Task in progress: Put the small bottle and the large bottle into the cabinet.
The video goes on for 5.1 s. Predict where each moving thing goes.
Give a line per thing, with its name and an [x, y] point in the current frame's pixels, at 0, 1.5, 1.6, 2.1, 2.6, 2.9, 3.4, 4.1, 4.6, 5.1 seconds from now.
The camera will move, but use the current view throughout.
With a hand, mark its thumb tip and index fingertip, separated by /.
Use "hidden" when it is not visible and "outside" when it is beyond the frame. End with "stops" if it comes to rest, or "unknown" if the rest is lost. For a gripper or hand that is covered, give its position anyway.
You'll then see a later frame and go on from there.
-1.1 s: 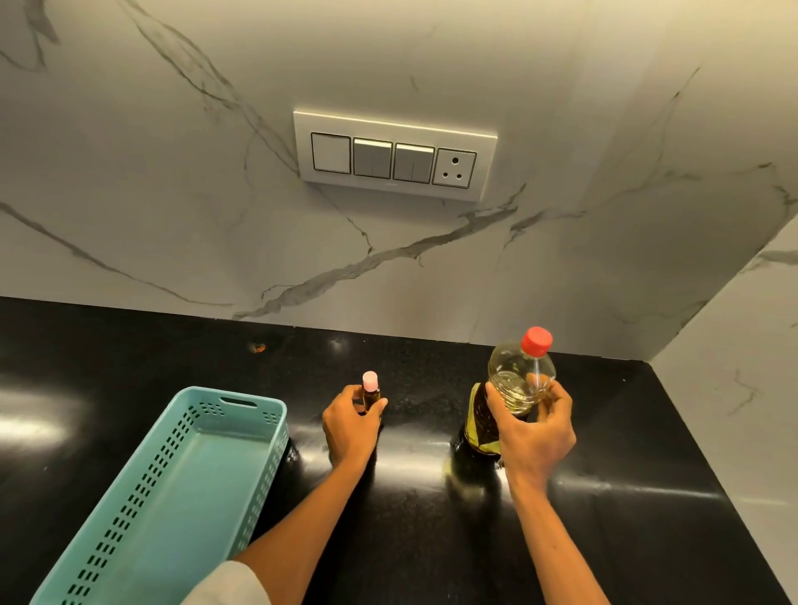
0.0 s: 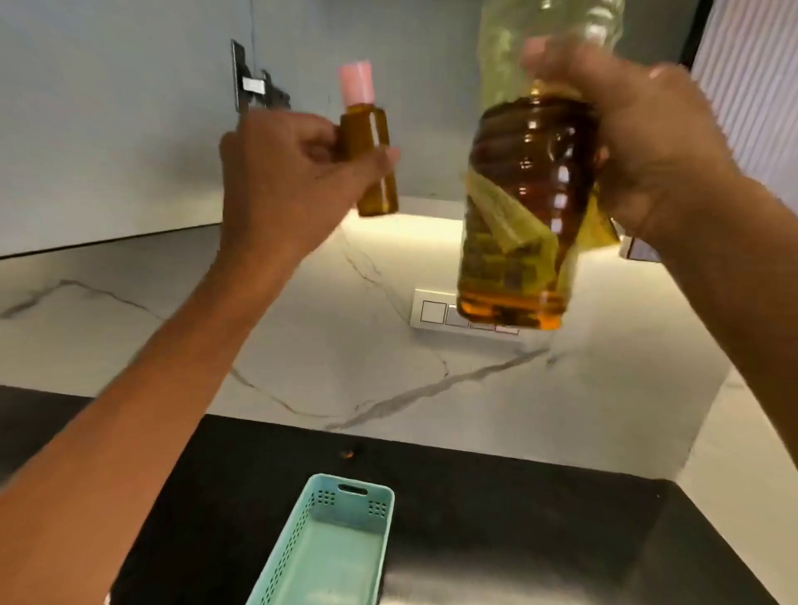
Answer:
small amber bottle with pink cap: [368, 146] [390, 160] [387, 161] [382, 165] [376, 173] [377, 169] [382, 149] hidden hidden hidden
large oil bottle with red cap: [534, 131] [450, 96] [443, 100] [432, 111] [428, 112] [432, 108] [432, 108] [432, 108] hidden hidden
ribbed brown cabinet door: [112, 119] [112, 119] [112, 119] [112, 119] [112, 119] [112, 119] [112, 119] outside outside [468, 21]
left hand: [401, 128]/[369, 127] [397, 157]/[373, 153] [391, 162]/[373, 152] [387, 171]/[375, 161] [380, 169]/[372, 160] [398, 139]/[382, 145] [138, 276]/[136, 230] unknown
right hand: [516, 52]/[530, 81] [430, 139]/[465, 126] [423, 142]/[457, 124] [414, 150]/[447, 130] [419, 152]/[450, 137] [445, 131]/[462, 147] [460, 184]/[451, 184] unknown

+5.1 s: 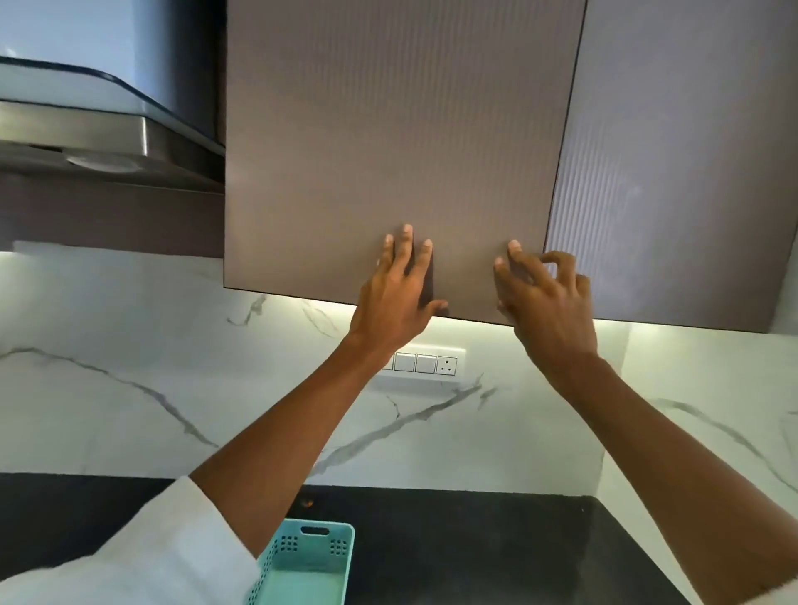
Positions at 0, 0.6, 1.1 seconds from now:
ribbed brown cabinet door: [397, 152] [381, 159] [375, 171]
left hand: [443, 302]/[421, 241] [429, 297]/[419, 246] [435, 286]/[419, 240]
right hand: [508, 303]/[509, 260] [486, 309]/[488, 259] [492, 284]/[498, 253]

